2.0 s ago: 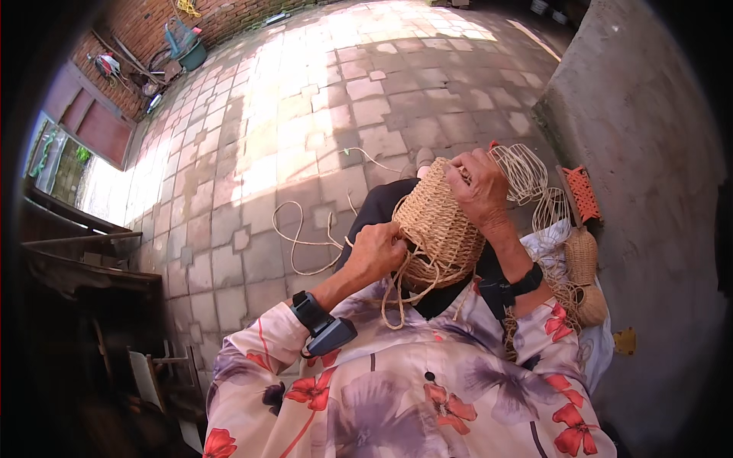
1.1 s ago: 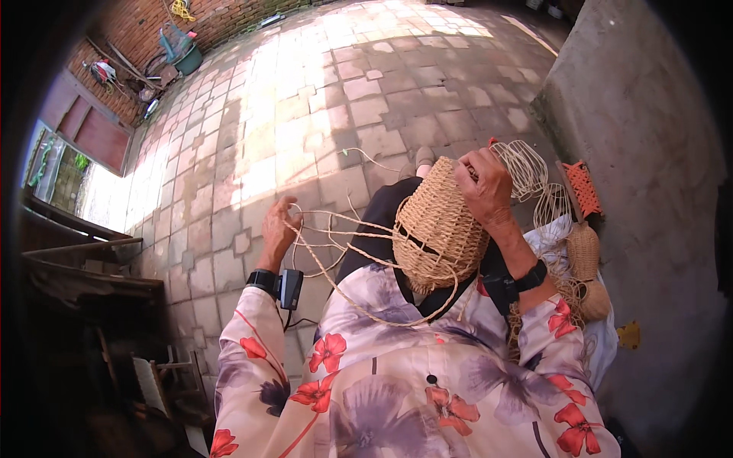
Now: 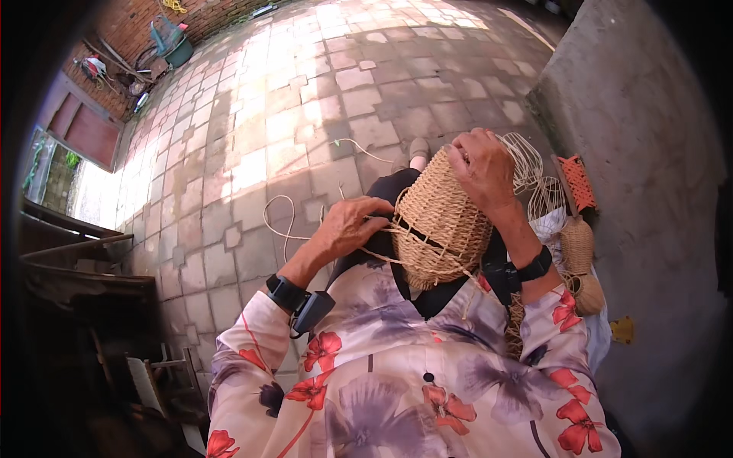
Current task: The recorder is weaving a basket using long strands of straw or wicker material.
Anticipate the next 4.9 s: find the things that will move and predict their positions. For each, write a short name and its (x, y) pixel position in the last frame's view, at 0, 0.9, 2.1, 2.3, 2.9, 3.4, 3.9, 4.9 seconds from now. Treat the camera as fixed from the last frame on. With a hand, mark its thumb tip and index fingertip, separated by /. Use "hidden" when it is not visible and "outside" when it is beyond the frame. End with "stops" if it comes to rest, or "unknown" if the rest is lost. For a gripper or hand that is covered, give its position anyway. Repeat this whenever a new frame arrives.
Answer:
long straw weaving strand: (384, 254) (391, 269) (364, 242) (369, 222) (366, 218) (371, 208) (358, 228) (355, 219)
left hand: (376, 216)/(379, 204) (382, 244)/(378, 229) (369, 238)/(383, 242) (348, 213)/(363, 210) (372, 226)/(382, 226) (403, 233)/(393, 237) (390, 236)/(382, 236) (375, 234)/(373, 232)
right hand: (453, 150)/(459, 149) (429, 157)/(439, 158) (441, 156)/(450, 156) (440, 155)/(449, 156) (441, 156)/(449, 155) (440, 154)/(449, 154) (426, 156)/(434, 153) (418, 156)/(424, 151)

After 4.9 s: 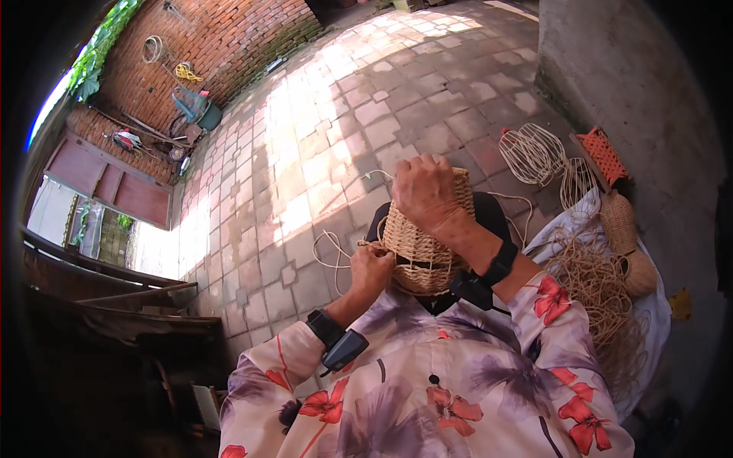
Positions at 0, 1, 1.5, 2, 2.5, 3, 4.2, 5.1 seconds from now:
long straw weaving strand: (372, 245) (353, 275) (359, 287) (375, 267) (379, 266) (361, 264) (390, 219) (396, 218)
left hand: (387, 256)/(387, 253) (282, 283)/(283, 291) (302, 285)/(301, 288) (365, 257)/(370, 280) (367, 255)/(368, 264) (302, 261)/(307, 258) (403, 235)/(402, 238) (407, 238)/(406, 239)
right hand: (400, 180)/(405, 173) (440, 169)/(446, 167) (442, 169)/(443, 163) (444, 170)/(445, 161) (449, 170)/(449, 160) (449, 169)/(449, 160) (452, 171)/(451, 161) (446, 171)/(446, 161)

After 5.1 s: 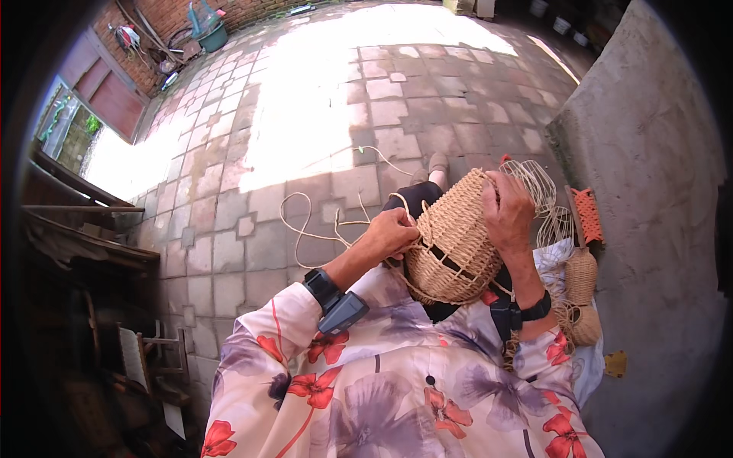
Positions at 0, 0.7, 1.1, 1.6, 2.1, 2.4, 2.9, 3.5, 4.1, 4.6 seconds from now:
long straw weaving strand: (403, 206) (399, 207) (404, 275) (408, 276) (346, 245) (403, 293) (367, 217) (379, 263) (387, 258) (398, 205)
left hand: (414, 232)/(411, 232) (417, 240)/(416, 242) (426, 241)/(427, 251) (423, 242)/(422, 249) (301, 219)/(302, 219) (409, 237)/(411, 232) (340, 199)/(339, 206) (413, 232)/(406, 235) (413, 235)/(408, 240) (408, 232)/(408, 228)
right hand: (489, 184)/(490, 174) (490, 183)/(496, 175) (464, 177)/(472, 172) (469, 179)/(475, 172) (476, 181)/(480, 172) (479, 183)/(482, 174) (481, 185)/(486, 175) (482, 187)/(486, 175) (481, 185)/(485, 173) (476, 180)/(483, 170)

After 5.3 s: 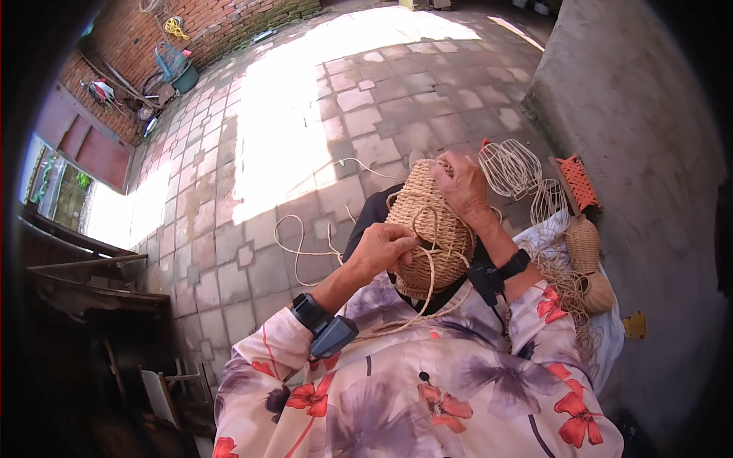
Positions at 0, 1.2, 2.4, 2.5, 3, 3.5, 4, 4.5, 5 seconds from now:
long straw weaving strand: (428, 273) (321, 234) (333, 250) (332, 251) (404, 223) (402, 218) (372, 218) (375, 214) (375, 208)
left hand: (417, 243)/(415, 252) (260, 229)/(253, 232) (310, 224)/(317, 229) (307, 222)/(314, 226) (391, 232)/(390, 234) (391, 237)/(387, 236) stops

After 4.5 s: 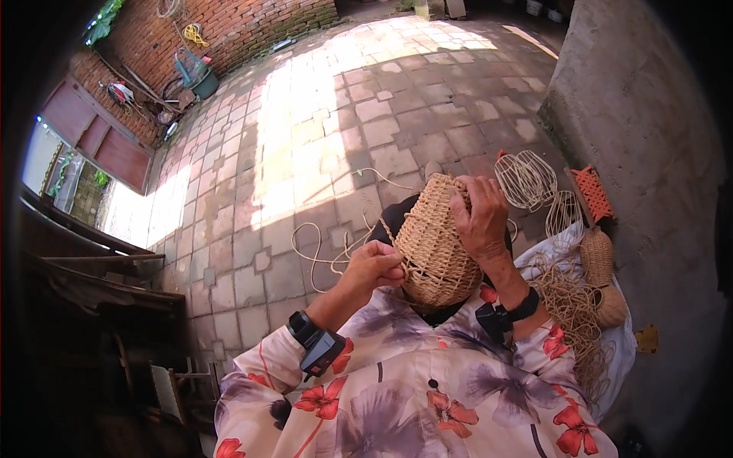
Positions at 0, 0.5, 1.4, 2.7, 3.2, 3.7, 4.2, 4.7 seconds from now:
long straw weaving strand: (388, 232) (388, 226) (379, 226) (400, 270) (412, 273) (385, 224) (333, 257) (391, 278)
left hand: (398, 255)/(393, 254) (401, 256)/(396, 255) (402, 259)/(395, 256) (399, 251)/(401, 254) (395, 247)/(393, 250) (350, 231)/(355, 230) (282, 224)/(289, 218) (400, 241)/(403, 243)

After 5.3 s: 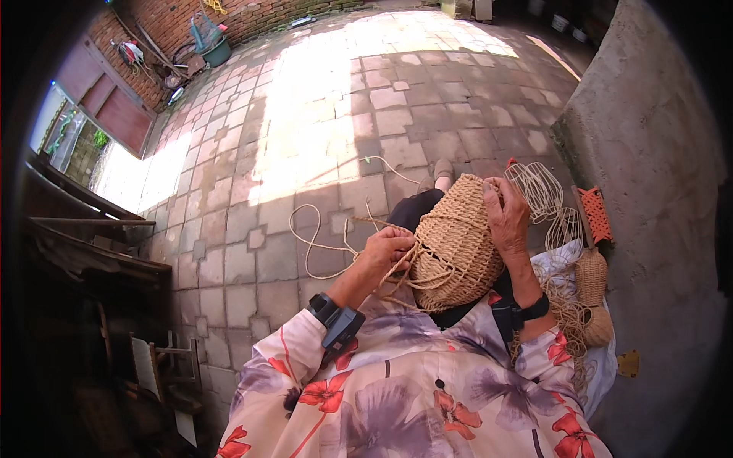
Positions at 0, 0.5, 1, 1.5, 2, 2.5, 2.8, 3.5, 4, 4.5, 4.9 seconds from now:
long straw weaving strand: (396, 268) (396, 261) (390, 264) (392, 266) (408, 270) (428, 273) (432, 287) (363, 219) (414, 241) (359, 225) (366, 236)
left hand: (410, 235)/(408, 234) (412, 237)/(408, 237) (409, 240)/(409, 239) (409, 238)/(408, 238) (421, 238)/(421, 247) (428, 249)/(422, 249) (429, 250)/(429, 257) (295, 187)/(300, 192) (395, 233)/(392, 219) (311, 201)/(306, 213) (335, 209)/(326, 214)
right hand: (487, 187)/(490, 185) (483, 186)/(486, 183) (482, 186)/(485, 185) (480, 185)/(485, 183) (481, 194)/(486, 185) (472, 174)/(479, 173) (465, 179)/(475, 177) (485, 179)/(490, 179) (472, 178)/(479, 176) (466, 181)/(475, 177) (467, 182)/(476, 178)

